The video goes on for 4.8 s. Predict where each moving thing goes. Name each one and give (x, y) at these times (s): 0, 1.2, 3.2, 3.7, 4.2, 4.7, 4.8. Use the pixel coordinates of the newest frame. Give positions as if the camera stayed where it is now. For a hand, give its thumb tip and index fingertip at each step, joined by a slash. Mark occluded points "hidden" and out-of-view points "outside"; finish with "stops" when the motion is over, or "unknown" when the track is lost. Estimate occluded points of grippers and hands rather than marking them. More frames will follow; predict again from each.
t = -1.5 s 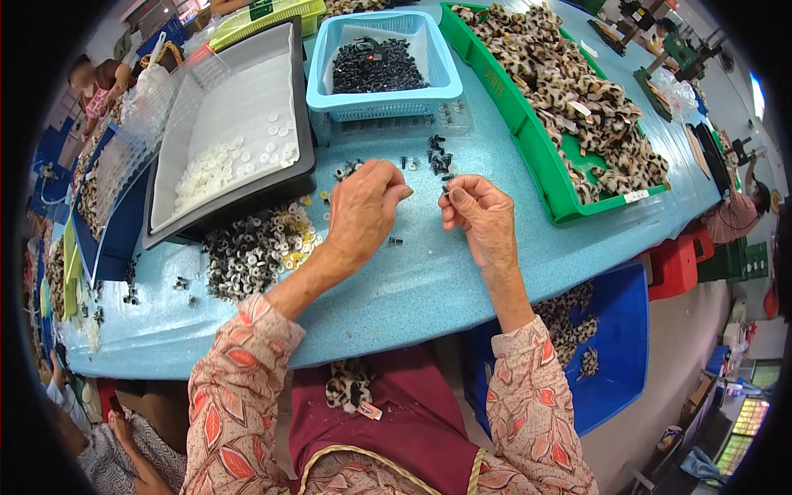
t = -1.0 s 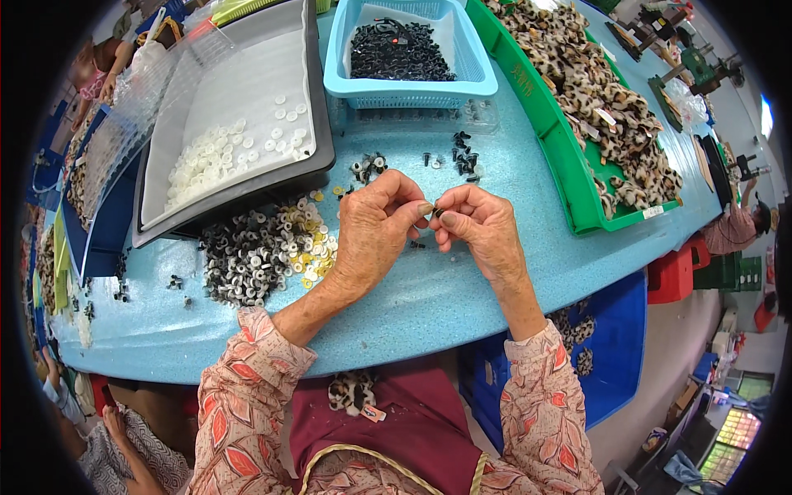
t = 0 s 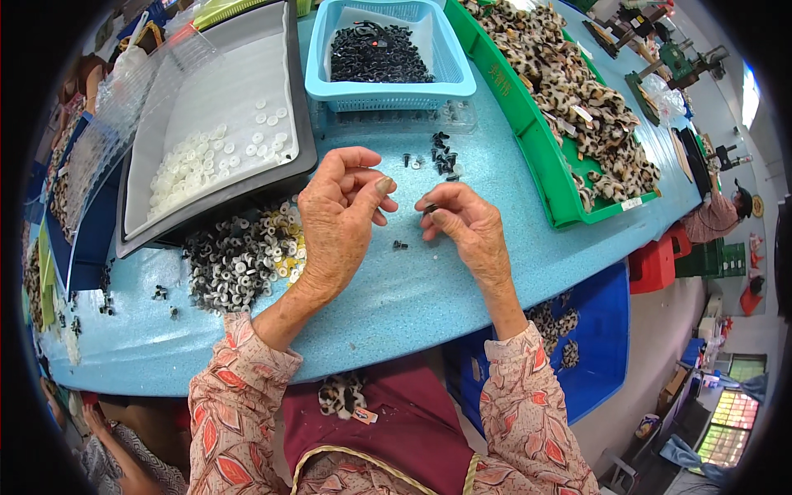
black plastic toy eye: (406, 160) hidden (401, 197) (435, 181) (430, 195) (424, 205) (424, 205)
left hand: (386, 179)/(379, 159) (396, 162)/(398, 156) (392, 181)/(383, 169) (347, 217)/(339, 203) (299, 205)/(287, 197) (315, 210)/(308, 197) (331, 218)/(331, 194)
right hand: (433, 211)/(429, 201) (436, 140)/(430, 132) (405, 203)/(396, 178) (436, 182)/(431, 173) (436, 196)/(431, 186) (404, 242)/(403, 231) (404, 243)/(402, 231)

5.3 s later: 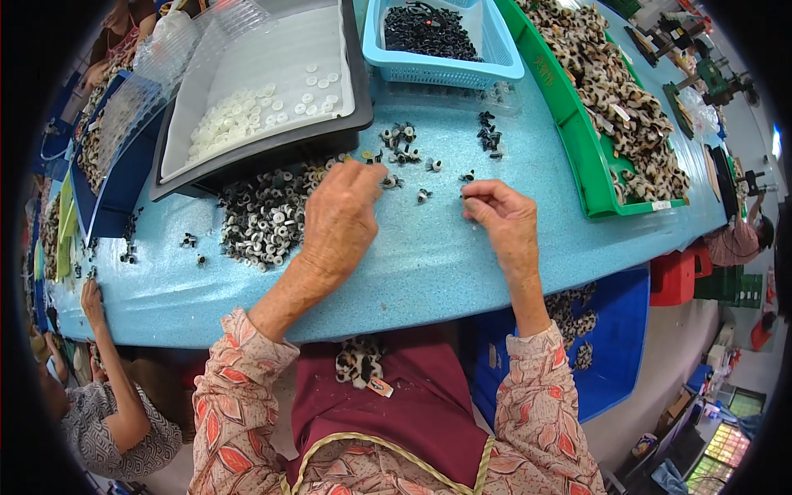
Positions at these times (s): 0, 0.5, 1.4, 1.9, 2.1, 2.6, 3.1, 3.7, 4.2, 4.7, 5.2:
black plastic toy eye: (464, 197) (467, 198) (464, 200) (463, 201) (464, 199) (470, 197) (471, 199) (433, 183) (441, 186) (424, 188) (448, 179)
left hand: (374, 189)/(382, 171) (375, 181)/(386, 170) (379, 161)/(384, 149) (387, 153)/(391, 138) (373, 166)/(378, 154) (374, 164)/(378, 152) (387, 159)/(389, 156) (396, 173)/(394, 159) (412, 169)/(410, 167) (418, 173)/(421, 172) (402, 157)/(400, 146)

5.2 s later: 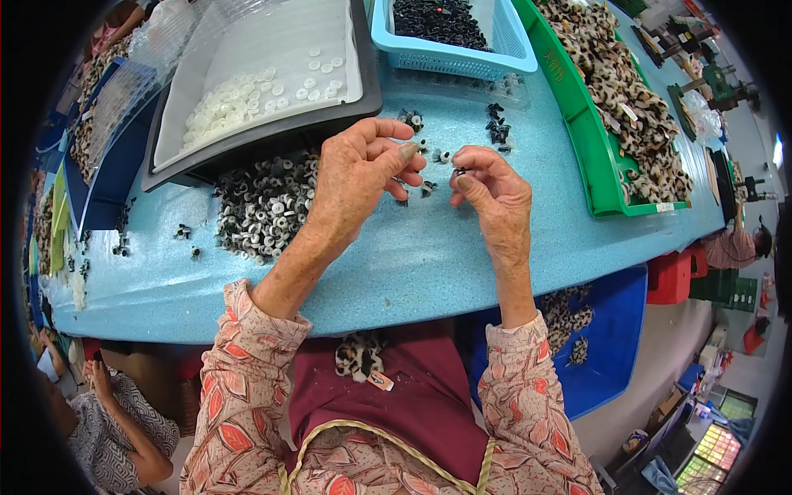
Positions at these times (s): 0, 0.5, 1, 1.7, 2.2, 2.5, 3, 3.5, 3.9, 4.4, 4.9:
black plastic toy eye: (459, 172) (460, 188) hidden hidden hidden hidden hidden hidden hidden hidden hidden
black plastic toy eye: hidden hidden hidden (419, 179) (417, 179) (417, 177) (418, 174) (494, 159) (493, 171) hidden hidden
left hand: (412, 147)/(410, 135) (378, 148)/(379, 139) (401, 185)/(401, 176) (398, 164)/(397, 166) (407, 172)/(403, 175) (406, 170)/(403, 175) (397, 160)/(402, 151) (387, 144)/(384, 134) (399, 158)/(399, 146) (411, 163)/(408, 157) (409, 144)/(407, 135)
right hand: (458, 175)/(455, 162) (461, 191)/(456, 180) (444, 171)/(443, 159) (423, 184)/(420, 170) (423, 186)/(420, 175) (424, 183)/(421, 172) (426, 181)/(414, 164) (496, 162)/(489, 152) (496, 175)/(494, 167) (440, 122)/(439, 113) (441, 126)/(440, 115)

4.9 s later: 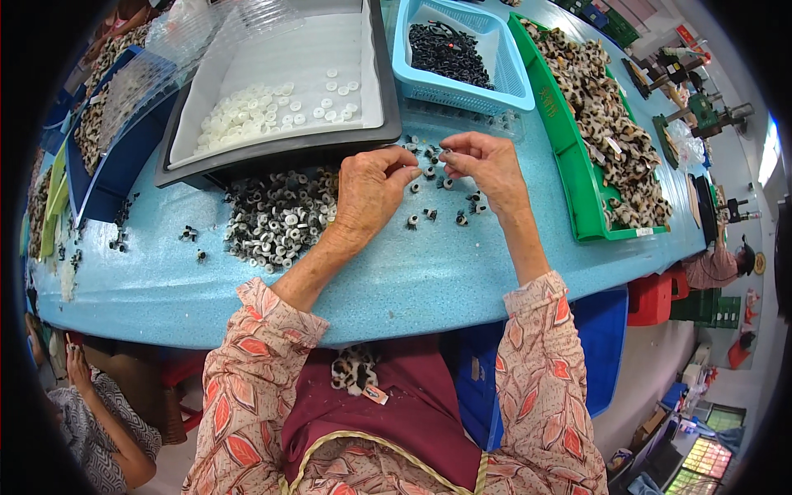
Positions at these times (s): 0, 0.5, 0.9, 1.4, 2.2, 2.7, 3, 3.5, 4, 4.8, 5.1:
black and white toy eye: hidden hidden (414, 185) (449, 194) (427, 193) (429, 199) (432, 205) (473, 213) (480, 209) hidden hidden
black and white toy eye: hidden hidden hidden hidden hidden hidden hidden hidden hidden (409, 146) (422, 132)
left hand: (416, 171)/(415, 162) (417, 168)/(418, 168) (399, 160)/(401, 157) (411, 168)/(413, 167) (422, 193)/(424, 191) (419, 200)/(427, 197) (429, 200)/(431, 196) (410, 177)/(408, 174) (402, 174)/(403, 172) (394, 169)/(392, 168) (392, 166)/(391, 165)
right hand: (445, 156)/(444, 145) (437, 177)/(434, 145) (421, 184)/(419, 172) (455, 193)/(452, 188) (431, 194)/(429, 183) (430, 204)/(430, 192) (436, 207)/(437, 198) (480, 203)/(468, 211) (491, 185)/(494, 190) (423, 149)/(412, 142) (428, 135)/(422, 128)

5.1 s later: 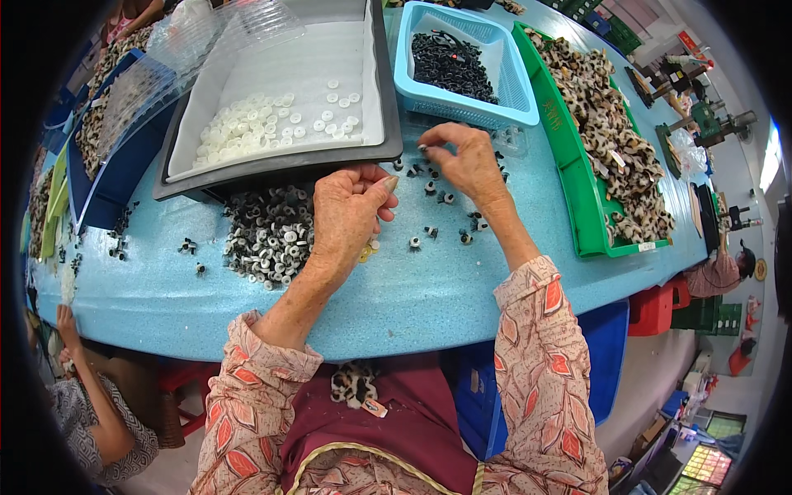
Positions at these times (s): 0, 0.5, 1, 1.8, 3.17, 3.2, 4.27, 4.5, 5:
leopard-print plush toy: (354, 385) (354, 385) (354, 385) (354, 385) (363, 387) (365, 388) (374, 409) stops
black and white toy eye: (423, 147) (484, 188) (402, 256) (378, 256) stops
black and white toy eye: hidden hidden hidden hidden (426, 395) (423, 392) (391, 406) stops
left hand: (392, 183)/(392, 181) (392, 181)/(392, 180) (341, 274)/(339, 272) (303, 344)/(300, 342) (354, 393)/(352, 368) (354, 398)/(356, 370) (364, 406)/(367, 383) (365, 408)/(370, 386) (355, 396)/(371, 390)
right hand: (430, 149)/(424, 142) (486, 188)/(480, 181) (408, 255)/(405, 249) (513, 230)/(513, 220) (429, 396)/(424, 386) (426, 395)/(421, 384) (394, 407)/(386, 401) (390, 412)/(382, 406) (393, 407)/(385, 401)

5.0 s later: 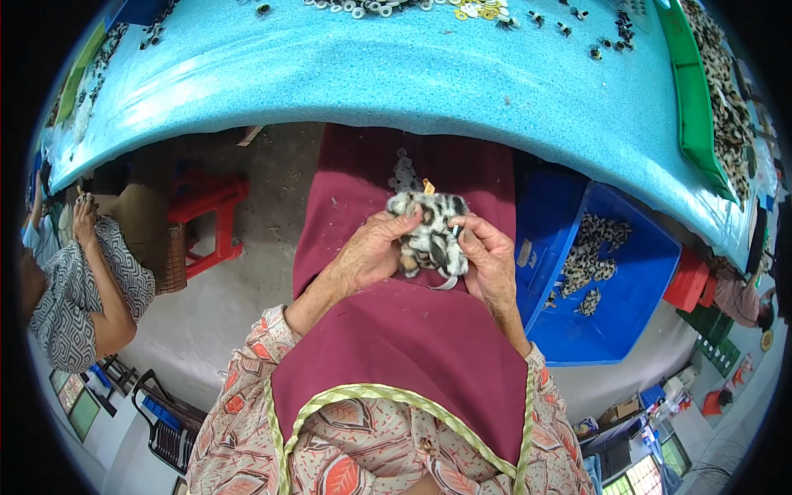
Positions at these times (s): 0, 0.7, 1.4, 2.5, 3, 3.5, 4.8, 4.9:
leopard-print plush toy: (428, 231) (411, 238) (413, 241) (392, 226) (397, 224) (403, 224) (404, 294) (396, 294)
black and white toy eye: (457, 230) (441, 238) (443, 241) (486, 220) (464, 226) (417, 236) hidden hidden
left hand: (413, 207)/(431, 209) (410, 207)/(424, 215) (399, 207)/(421, 212) (383, 197)/(396, 197) (390, 196)/(404, 198) (398, 204)/(407, 205) (388, 292)/(392, 278) (384, 300)/(383, 288)
right hand: (460, 231)/(450, 222) (444, 240)/(435, 232) (441, 246)/(434, 234) (493, 228)/(484, 207) (475, 229)/(464, 215) (424, 236)/(420, 224) (416, 293)/(416, 274) (412, 309)/(414, 295)

